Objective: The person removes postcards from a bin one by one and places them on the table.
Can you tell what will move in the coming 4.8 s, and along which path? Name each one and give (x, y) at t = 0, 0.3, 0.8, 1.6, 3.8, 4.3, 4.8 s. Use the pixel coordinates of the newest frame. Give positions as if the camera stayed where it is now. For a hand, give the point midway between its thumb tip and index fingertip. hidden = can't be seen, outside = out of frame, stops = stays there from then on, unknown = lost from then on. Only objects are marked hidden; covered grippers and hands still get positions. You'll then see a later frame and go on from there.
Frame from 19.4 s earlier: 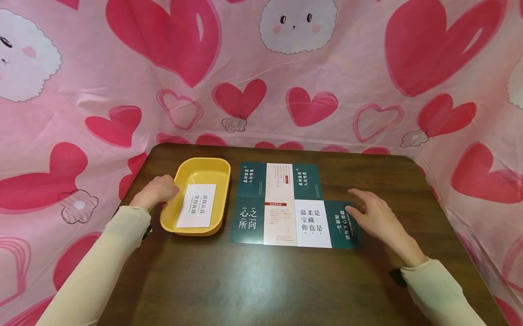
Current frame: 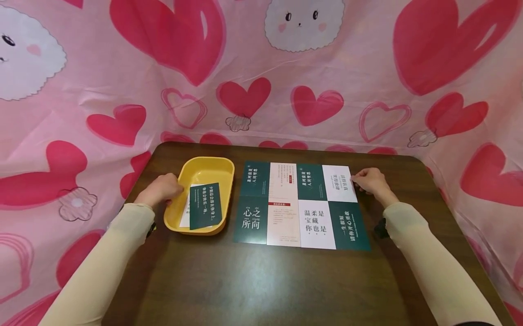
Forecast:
right hand: (356, 179) (354, 172) (348, 161) (324, 146) (208, 166) (199, 182) unknown

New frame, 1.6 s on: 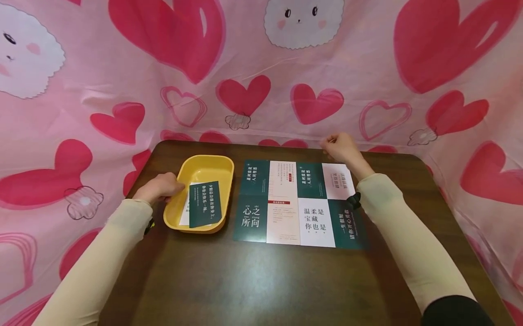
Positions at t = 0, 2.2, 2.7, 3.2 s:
right hand: (324, 144) (207, 164) (198, 180) unknown

